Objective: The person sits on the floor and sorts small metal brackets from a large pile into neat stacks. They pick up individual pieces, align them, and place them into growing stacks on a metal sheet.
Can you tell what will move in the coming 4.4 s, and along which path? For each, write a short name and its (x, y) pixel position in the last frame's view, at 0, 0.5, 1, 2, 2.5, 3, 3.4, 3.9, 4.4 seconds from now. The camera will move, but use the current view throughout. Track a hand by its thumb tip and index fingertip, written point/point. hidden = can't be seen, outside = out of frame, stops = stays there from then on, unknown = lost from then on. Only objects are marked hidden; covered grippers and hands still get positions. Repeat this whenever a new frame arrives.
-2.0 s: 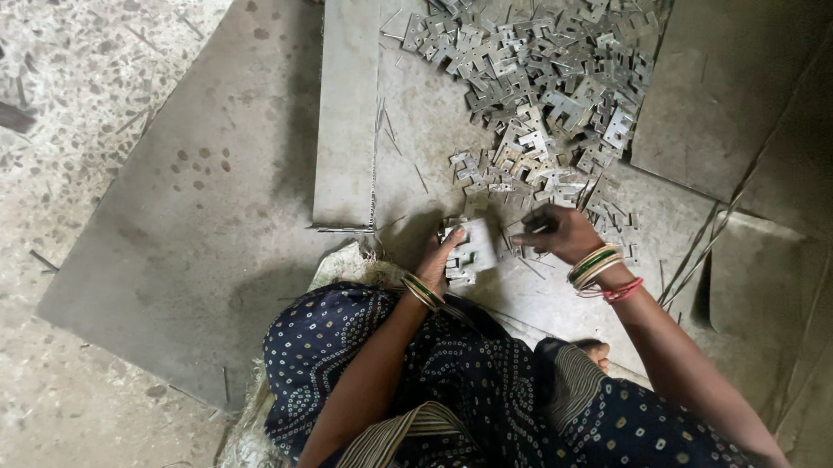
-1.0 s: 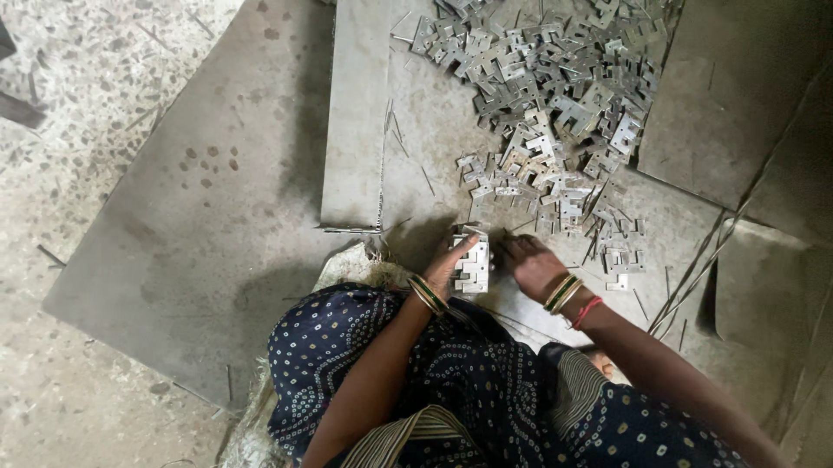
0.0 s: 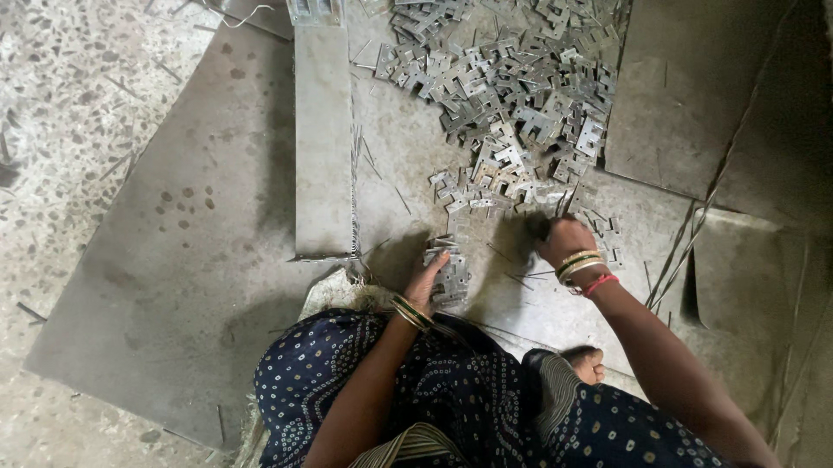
right hand: (528, 239)/(549, 235) (554, 252)/(537, 236) (515, 257)/(523, 248) (496, 191)/(513, 159) (482, 232)/(478, 221) (474, 186)/(497, 184) (482, 234)/(475, 220) (478, 210)/(493, 187) (457, 201)/(463, 193)

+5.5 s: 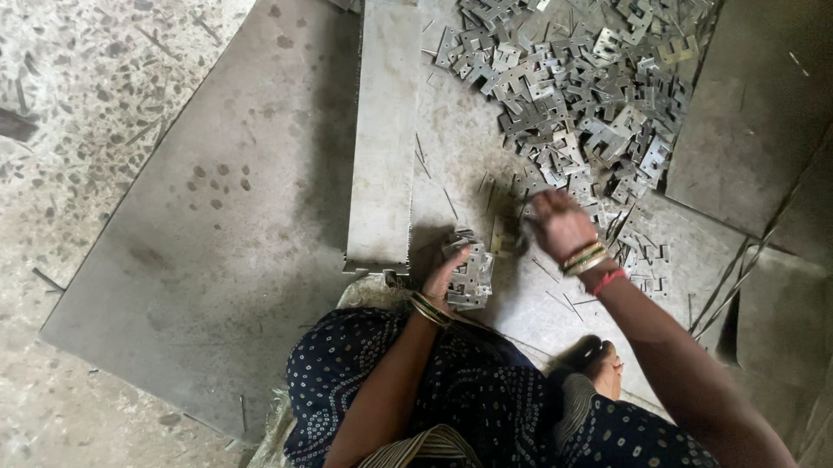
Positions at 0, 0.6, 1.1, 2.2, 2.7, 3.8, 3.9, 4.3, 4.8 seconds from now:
left hand: (459, 252)/(472, 251) (462, 247)/(470, 239) (459, 245)/(467, 234) (465, 242)/(473, 235) (464, 243)/(470, 233) (463, 249)/(465, 236) (463, 252)/(464, 235) (466, 252)/(470, 239) (468, 260)/(470, 244)
right hand: (513, 213)/(519, 187) (509, 228)/(510, 207) (502, 199)/(508, 189) (535, 229)/(530, 208) (525, 247)/(533, 231) (572, 256)/(565, 240) (558, 258)/(559, 243) (545, 216)/(567, 215) (563, 248)/(574, 225)

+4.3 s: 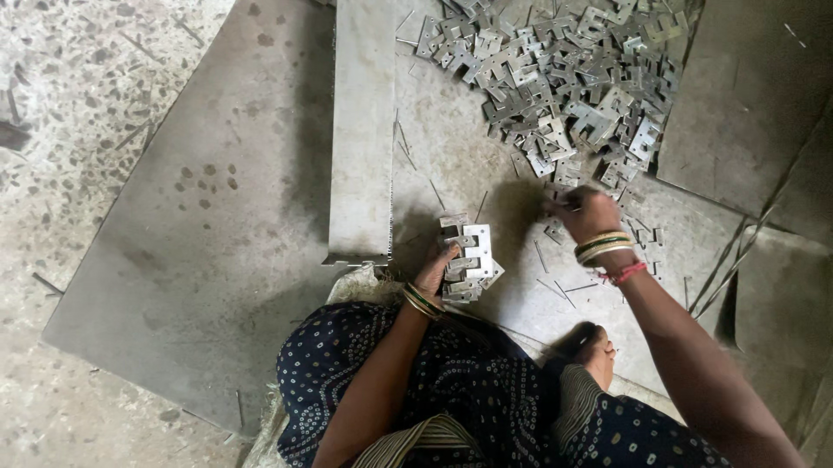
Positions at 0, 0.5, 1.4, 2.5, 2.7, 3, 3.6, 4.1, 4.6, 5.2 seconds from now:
thick stack of metal brackets: (469, 259) (462, 258) (469, 261) (472, 260) (471, 261) (482, 265) (504, 259) (422, 170) (396, 198) (369, 202)
left hand: (458, 243)/(463, 230) (460, 251)/(463, 235) (465, 248)/(473, 239) (469, 249)/(478, 242) (473, 256)/(474, 239) (491, 255)/(485, 234) (510, 244)/(494, 215) (440, 193)/(420, 110) (389, 233)/(385, 167) (325, 145)/(363, 150)
right hand: (535, 204)/(558, 202) (556, 236)/(566, 212) (517, 253)/(518, 253) (514, 262)/(510, 244) (499, 261)/(499, 242) (512, 266)/(509, 243) (536, 256)/(532, 232) (449, 196)/(496, 126) (389, 227)/(435, 142) (391, 230)/(401, 139)

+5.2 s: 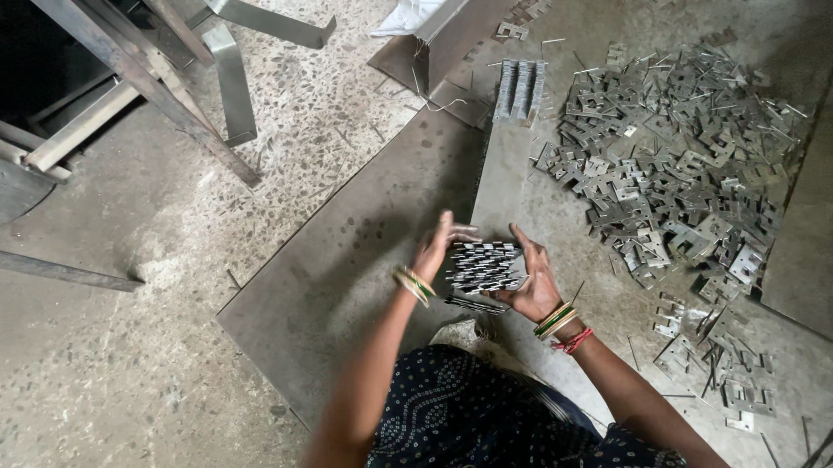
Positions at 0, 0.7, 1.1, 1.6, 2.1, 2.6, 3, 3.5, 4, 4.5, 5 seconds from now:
thick stack of metal brackets: (484, 266) (493, 259) (499, 264) (498, 262) (497, 264) (500, 215) (497, 132) (491, 135) stops
left hand: (455, 219)/(480, 229) (459, 215)/(471, 196) (479, 237)/(482, 215) (485, 243)/(481, 211) (487, 288)/(499, 239) (488, 234)/(503, 190) (490, 159)/(507, 113) (619, 295)/(616, 248) (547, 364)/(551, 354) (536, 322)/(553, 338) (553, 346)/(562, 344)
right hand: (491, 297)/(517, 225) (481, 298)/(526, 222) (480, 301)/(530, 226) (477, 298)/(522, 230) (507, 310)/(542, 243) (587, 345)/(613, 305) (626, 355)/(645, 328) (745, 352)/(762, 344) (639, 310)/(656, 307) (612, 343)/(609, 326) (671, 349)/(656, 333)

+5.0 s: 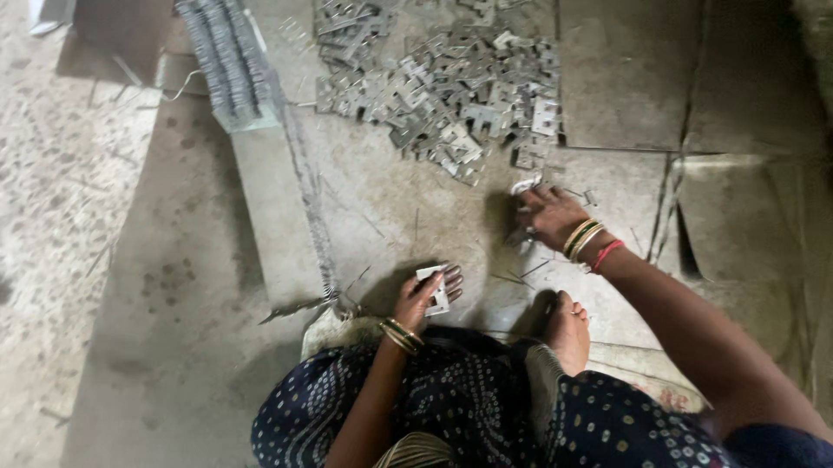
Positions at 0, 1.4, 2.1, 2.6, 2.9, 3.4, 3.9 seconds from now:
small stack of metal brackets: (433, 290) (444, 276) (441, 283) (441, 286) (445, 280) stops
interlocked metal brackets: hidden hidden (470, 270) (537, 260) (567, 251) (556, 249) (591, 231)
left hand: (436, 275)/(447, 266) (433, 265)/(440, 265) (448, 281)/(449, 273) (449, 285)/(453, 268) (451, 280)/(451, 269) (411, 258)/(452, 261) (449, 276)/(441, 267)
right hand: (528, 224)/(512, 215) (533, 213)/(538, 209) (481, 278)/(480, 268) (539, 258)/(546, 244) (568, 253)/(577, 239) (552, 251)/(566, 238) (597, 231)/(605, 220)

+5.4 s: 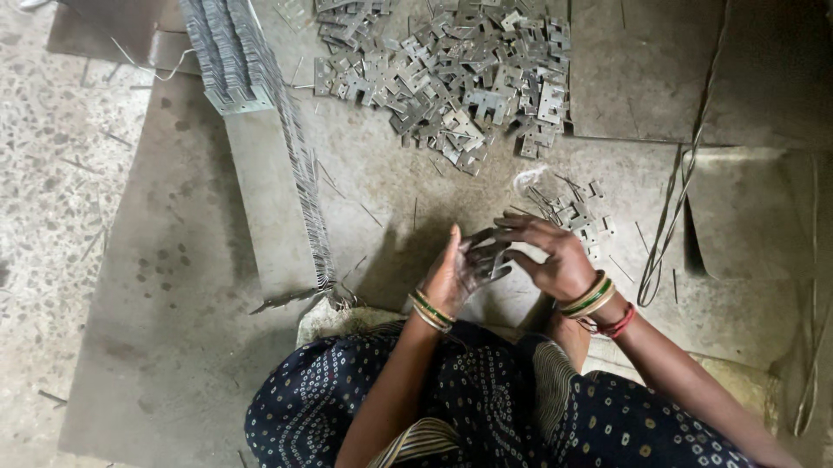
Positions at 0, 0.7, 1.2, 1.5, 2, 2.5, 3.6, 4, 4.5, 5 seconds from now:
small stack of metal brackets: (476, 261) (409, 303) (405, 288) (413, 286) (422, 282) (426, 278) (435, 275) (429, 280) (418, 289) (417, 288)
bent wire rake: hidden hidden hidden hidden hidden (547, 167) (540, 238) (653, 181) stops
left hand: (455, 230)/(493, 236) (412, 297)/(409, 282) (410, 289)/(404, 275) (418, 286)/(413, 274) (427, 282)/(421, 268) (430, 277)/(426, 264) (441, 276)/(434, 262) (438, 280)/(431, 266) (431, 290)/(425, 281) (423, 285)/(419, 272)
right hand: (513, 254)/(504, 233) (683, 220)/(713, 219) (759, 351)/(830, 371) (786, 339)/(828, 367) (711, 200)/(730, 184) (532, 192)/(554, 143) (529, 271)/(530, 231) (633, 207)/(662, 164) (540, 138)/(546, 115) (551, 99)/(543, 90)

